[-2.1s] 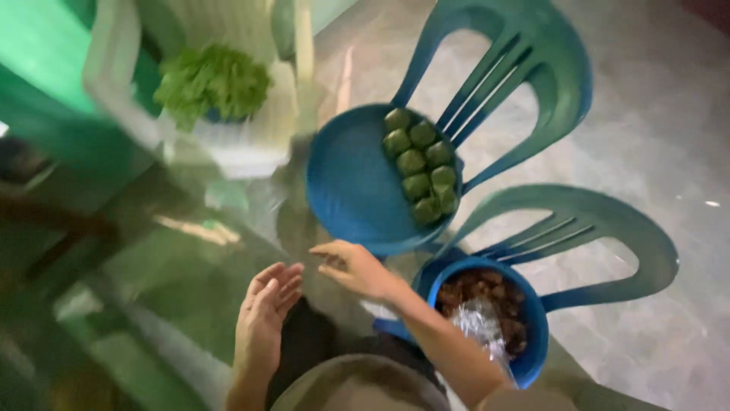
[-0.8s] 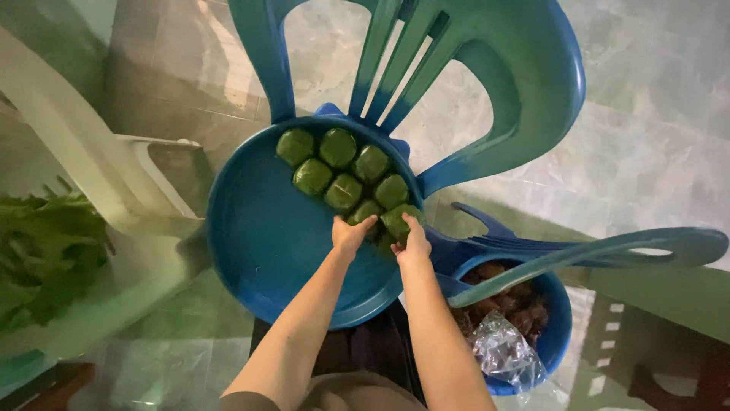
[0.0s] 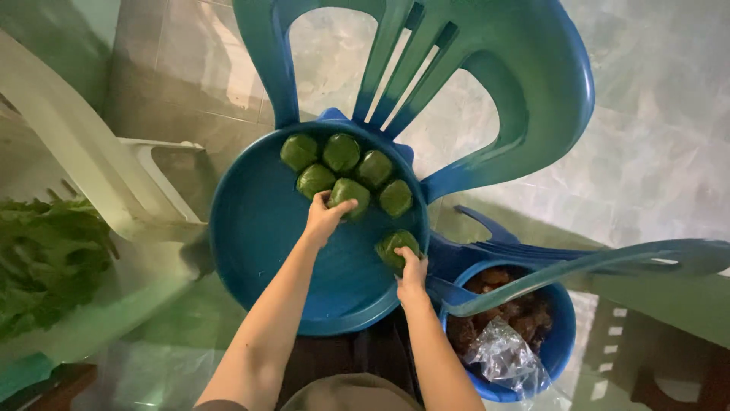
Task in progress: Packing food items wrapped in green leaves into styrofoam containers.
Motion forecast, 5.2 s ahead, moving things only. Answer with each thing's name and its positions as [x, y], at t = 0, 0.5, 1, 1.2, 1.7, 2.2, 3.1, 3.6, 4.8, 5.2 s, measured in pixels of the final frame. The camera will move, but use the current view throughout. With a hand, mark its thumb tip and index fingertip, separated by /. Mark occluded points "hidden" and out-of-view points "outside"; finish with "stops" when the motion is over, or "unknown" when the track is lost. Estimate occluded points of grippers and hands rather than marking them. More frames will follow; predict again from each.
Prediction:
green leaf-wrapped parcel: [401, 245] [388, 241] [378, 248] [381, 258] [321, 303] outside outside outside outside outside
green leaf-wrapped parcel: [389, 256] [376, 251] [366, 259] [368, 266] [289, 289] outside outside outside outside outside
green leaf-wrapped parcel: [349, 198] [360, 198] [367, 209] [364, 215] [223, 290] outside outside outside outside outside
left hand: [356, 204]/[331, 189] [366, 199]/[337, 195] [376, 207]/[348, 209] [375, 213]/[346, 210] [217, 302]/[207, 274] outside outside outside outside outside
right hand: [399, 249]/[411, 244] [383, 242]/[402, 236] [370, 249]/[383, 239] [381, 254]/[384, 243] [332, 313]/[312, 249] outside outside outside outside outside

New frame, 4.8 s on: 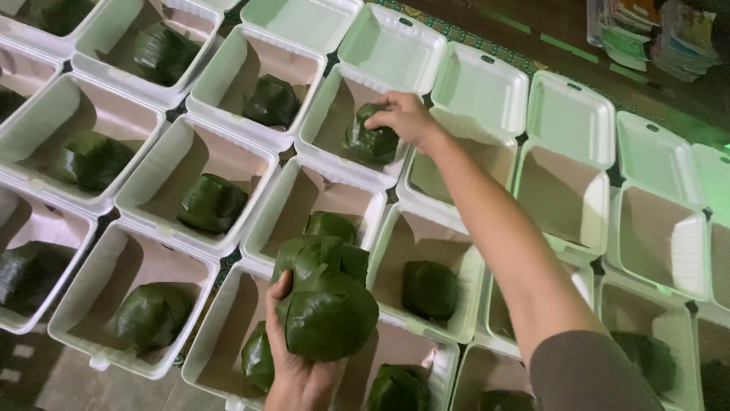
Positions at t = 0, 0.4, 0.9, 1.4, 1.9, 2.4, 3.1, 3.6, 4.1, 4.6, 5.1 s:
green leaf-wrapped parcel: [328, 317] [327, 305] [350, 299] [427, 308] [469, 182] [458, 186] [465, 185] stops
green leaf-wrapped parcel: [323, 263] [316, 252] [330, 245] [352, 252] [338, 262] [354, 266] [333, 266] [381, 276] [491, 322] [613, 201] [552, 216]
green leaf-wrapped parcel: hidden hidden hidden hidden hidden hidden hidden [345, 245] [427, 284] [424, 306] [410, 312]
left hand: [281, 276]/[319, 258] [275, 269]/[316, 251] [304, 263]/[339, 247] [334, 252]/[355, 242] [315, 265]/[324, 246] [333, 265]/[340, 255] [312, 270]/[327, 255] [375, 279]/[361, 254] [399, 296]/[424, 276] [416, 311]/[408, 298] [399, 318]/[393, 303]
right hand: [370, 122]/[369, 111] [369, 125]/[372, 128] [385, 317]/[349, 225] [426, 332]/[399, 288] [471, 164]/[480, 164] [470, 170]/[465, 157] [357, 179]/[351, 131] [399, 263]/[376, 223] [500, 359]/[497, 275] [612, 217]/[623, 168] [552, 216]/[532, 187]

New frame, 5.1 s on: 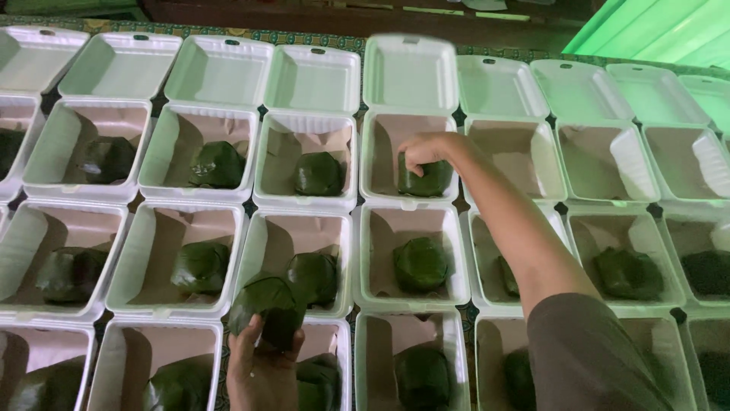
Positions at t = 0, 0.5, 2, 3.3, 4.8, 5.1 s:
green leaf-wrapped parcel: [268, 311] [337, 272] [586, 355] outside [568, 233] [536, 176]
left hand: [249, 321]/[253, 308] [314, 281]/[323, 259] [526, 331]/[507, 269] [575, 385]/[591, 363] [525, 249]/[493, 216] [514, 209]/[506, 178]
right hand: [419, 172]/[401, 152] [398, 174]/[390, 154] [567, 402]/[561, 297] outside [564, 240]/[562, 201] [524, 175]/[528, 151]

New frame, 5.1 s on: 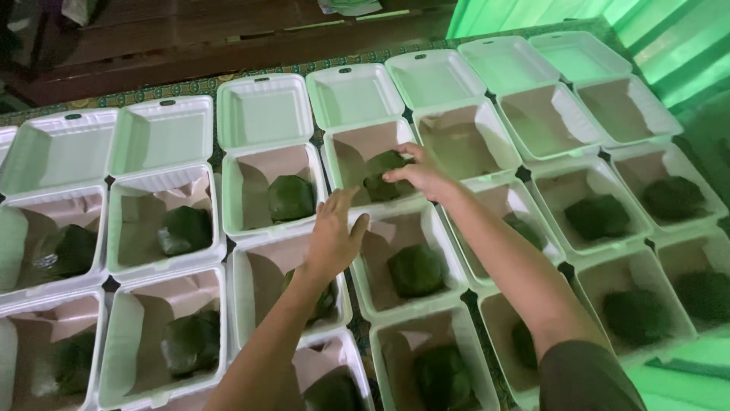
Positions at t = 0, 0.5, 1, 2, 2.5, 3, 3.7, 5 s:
green leaf-wrapped parcel: [388, 176] [385, 181] [373, 187] hidden hidden hidden [473, 374] hidden
left hand: [365, 217]/[354, 188] [363, 225]/[359, 200] [364, 234]/[359, 206] outside outside outside outside outside
right hand: [386, 176]/[388, 151] [389, 178]/[384, 163] [367, 193]/[363, 180] outside outside outside outside outside

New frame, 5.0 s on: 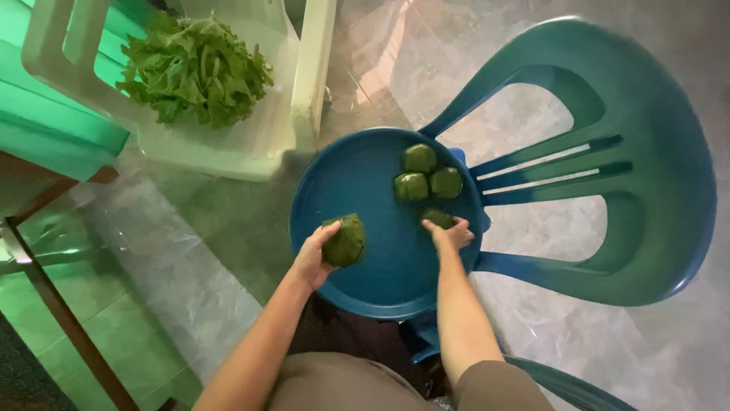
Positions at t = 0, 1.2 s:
green leaf-wrapped parcel: [438, 219] [386, 228]
left hand: [336, 222]/[345, 222] [361, 241]/[348, 231]
right hand: [424, 223]/[455, 220] [389, 224]/[396, 214]

